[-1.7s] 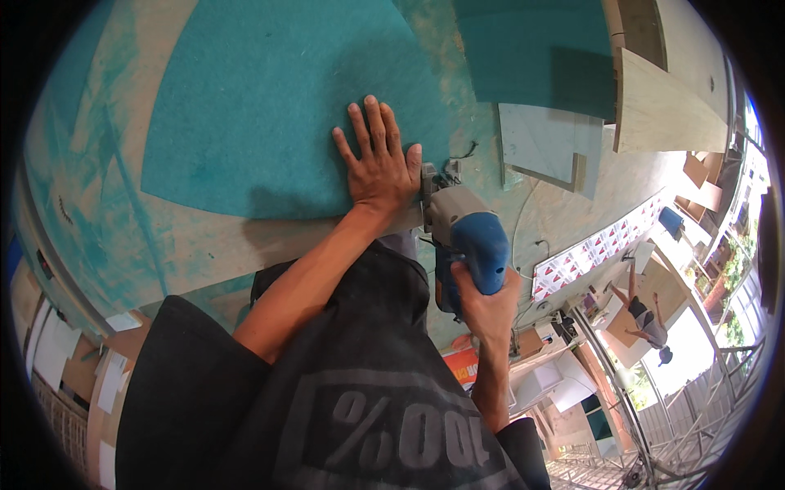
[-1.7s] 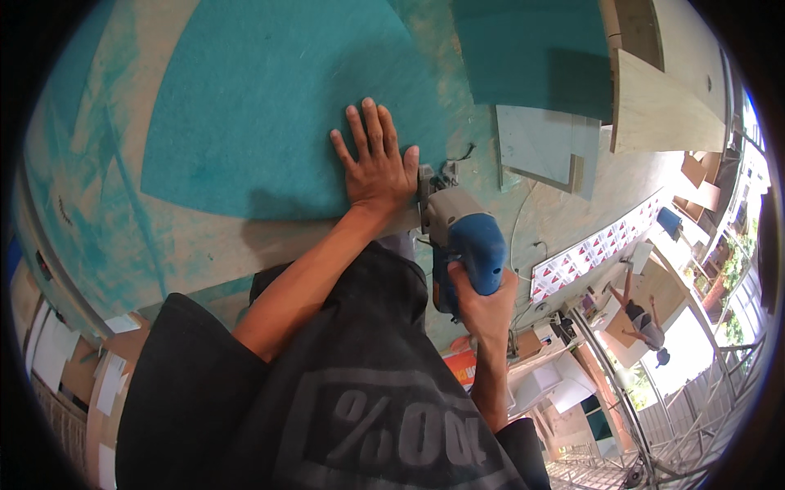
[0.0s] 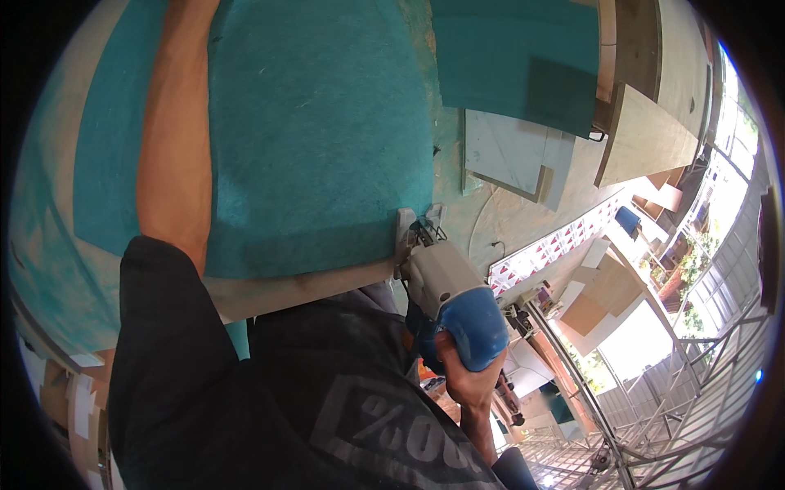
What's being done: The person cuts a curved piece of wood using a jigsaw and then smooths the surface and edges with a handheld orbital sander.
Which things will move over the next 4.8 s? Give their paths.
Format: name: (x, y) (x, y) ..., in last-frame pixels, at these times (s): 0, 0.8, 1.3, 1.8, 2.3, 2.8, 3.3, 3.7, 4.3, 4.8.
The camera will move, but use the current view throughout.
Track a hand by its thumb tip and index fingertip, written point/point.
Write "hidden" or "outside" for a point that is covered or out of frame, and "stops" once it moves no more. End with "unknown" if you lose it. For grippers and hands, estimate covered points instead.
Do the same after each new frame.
blue and grey jigsaw: (444, 300) (447, 293) (450, 288) (452, 281) (453, 277) (455, 271) (455, 265) (456, 260) (457, 254) (459, 246)
curved triangular teal board: hidden hidden (284, 129) (281, 123) (279, 121) (276, 118) (275, 117) (273, 114) (274, 109) (273, 104)
right hand: (444, 332)/(445, 332) (445, 329)/(445, 325) (445, 328)/(451, 321) (447, 324)/(453, 316) (448, 321)/(453, 314) (450, 316)/(453, 311) (450, 313)/(455, 301) (448, 309)/(457, 297) (450, 303)/(456, 297) (454, 293)/(454, 293)

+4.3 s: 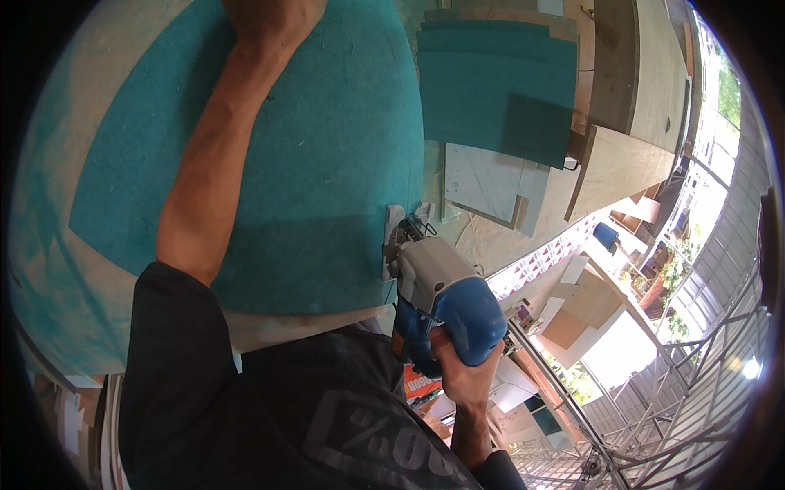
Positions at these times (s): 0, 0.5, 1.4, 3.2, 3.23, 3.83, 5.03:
blue and grey jigsaw: (440, 293) (442, 287) (445, 277) (455, 252) (455, 252) (458, 242) (465, 219)
curved triangular teal board: (287, 168) (287, 165) (287, 156) (283, 141) (283, 141) (278, 138) (272, 130)
right hand: (435, 332)/(440, 327) (439, 325)/(439, 324) (439, 320)/(446, 316) (450, 296)/(449, 294) (450, 296)/(450, 294) (455, 287)/(455, 286) (462, 268)/(462, 263)

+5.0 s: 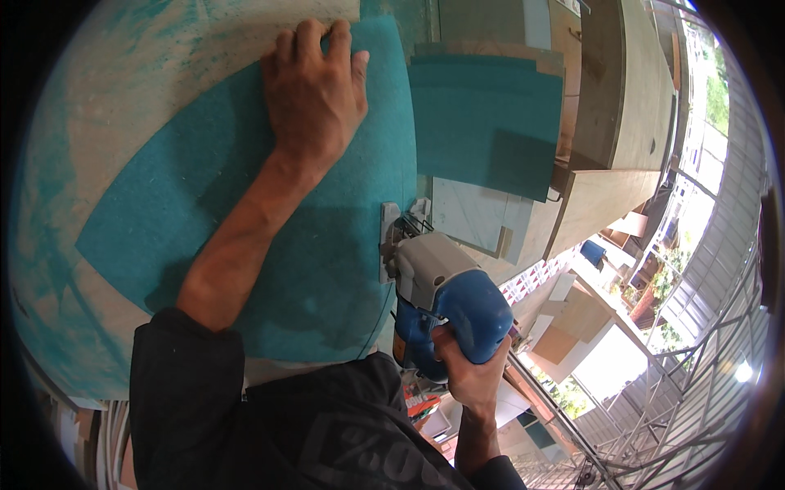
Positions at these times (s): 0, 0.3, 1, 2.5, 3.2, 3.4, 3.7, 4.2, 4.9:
blue and grey jigsaw: (443, 289) (445, 285) (449, 270) (455, 252) (459, 237) (460, 233) (459, 229) (457, 223) (461, 215)
curved triangular teal board: (277, 213) (276, 214) (272, 213) (260, 216) (257, 217) (256, 218) (252, 219) stops
left hand: (365, 53)/(346, 23) (366, 56)/(349, 24) (363, 56)/(351, 25) (368, 69)/(360, 31) (371, 73)/(363, 34) (372, 75)/(363, 37) (374, 76)/(364, 39) (371, 73)/(360, 42) (375, 81)/(366, 44)
right hand: (439, 331)/(439, 324) (442, 327)/(443, 320) (445, 315)/(451, 312) (456, 300)/(457, 292) (461, 286)/(466, 282) (462, 280)/(466, 278) (462, 275)/(469, 274) (464, 270)/(471, 269) (468, 260)/(474, 262)

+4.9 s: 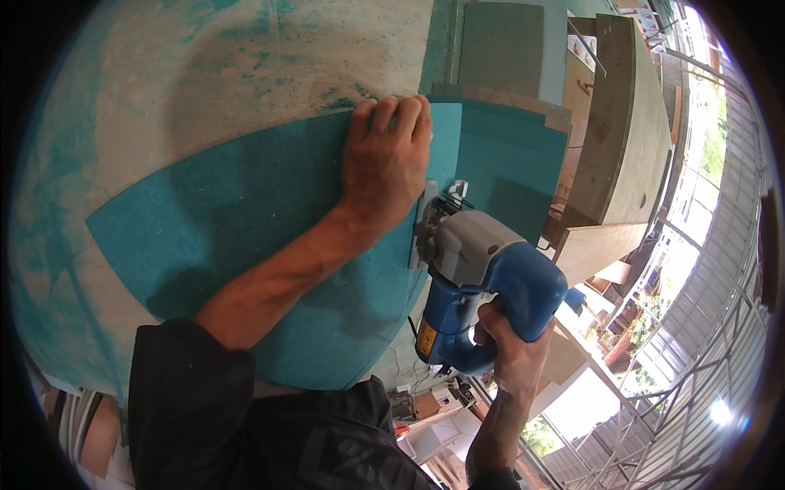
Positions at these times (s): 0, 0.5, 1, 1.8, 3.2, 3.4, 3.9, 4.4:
blue and grey jigsaw: (482, 268) (484, 261) (485, 255) (488, 244) (493, 220) (495, 215) (500, 210) (501, 203)
right hand: (484, 306)/(487, 308) (487, 300)/(494, 297) (491, 293)/(497, 291) (495, 282)/(498, 285) (507, 254)/(508, 258) (510, 249)/(512, 253) (513, 241)/(514, 246) (519, 233)/(519, 238)

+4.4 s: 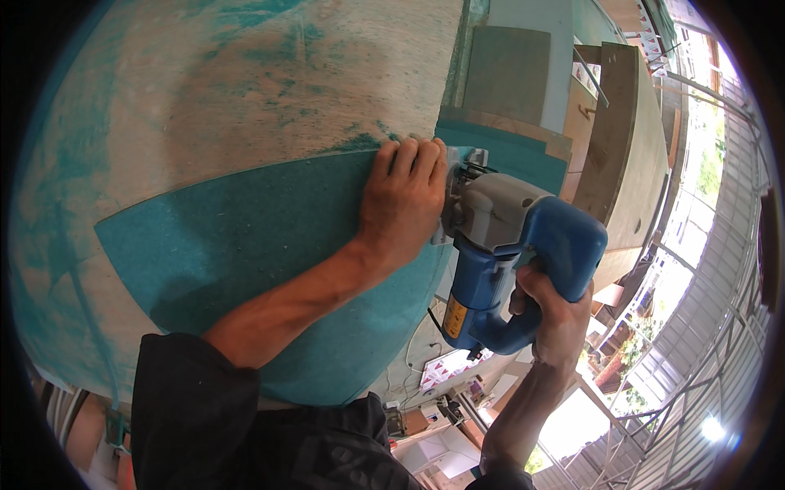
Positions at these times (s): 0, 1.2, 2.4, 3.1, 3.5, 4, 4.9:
blue and grey jigsaw: (510, 239) hidden (550, 249) (438, 416) (401, 401) (410, 384) (391, 385)
curved triangular teal board: (296, 261) (292, 260) (303, 255) (273, 224) stops
thin teal offcut strip: hidden hidden (418, 351) (371, 305) (487, 324) (102, 382) (106, 297)
left hand: (428, 179)/(435, 145) (440, 179)/(441, 147) (430, 160)/(438, 135) (345, 341)/(341, 325) (423, 371)/(411, 357) (129, 345)/(128, 346) (195, 310)/(164, 295)

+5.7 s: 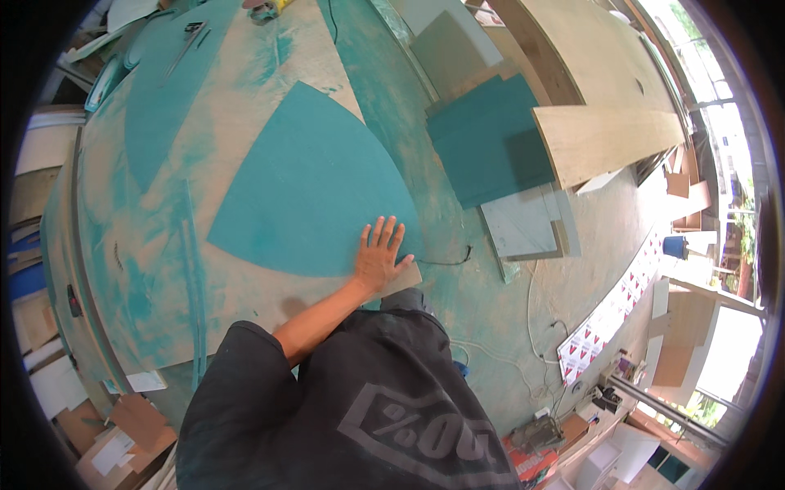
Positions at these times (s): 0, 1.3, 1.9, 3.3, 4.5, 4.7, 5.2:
blue and grey jigsaw: (460, 369) (358, 362) (259, 420) (194, 320) stops
curved triangular teal board: (313, 194) (310, 200) (310, 200) (310, 200) (307, 161) (296, 169) (304, 162)
left hand: (409, 256)/(400, 225) (307, 388)/(331, 365) (254, 435)/(234, 425) (144, 328)/(143, 322) (283, 200)/(237, 213) (270, 205)/(229, 220) (279, 206)/(238, 223)
right hand: (452, 367)/(454, 370) (395, 406)/(374, 390) (314, 439)/(285, 434) (432, 347)/(435, 342) (510, 302)/(505, 302) (505, 322)/(500, 323) (521, 295)/(516, 296)

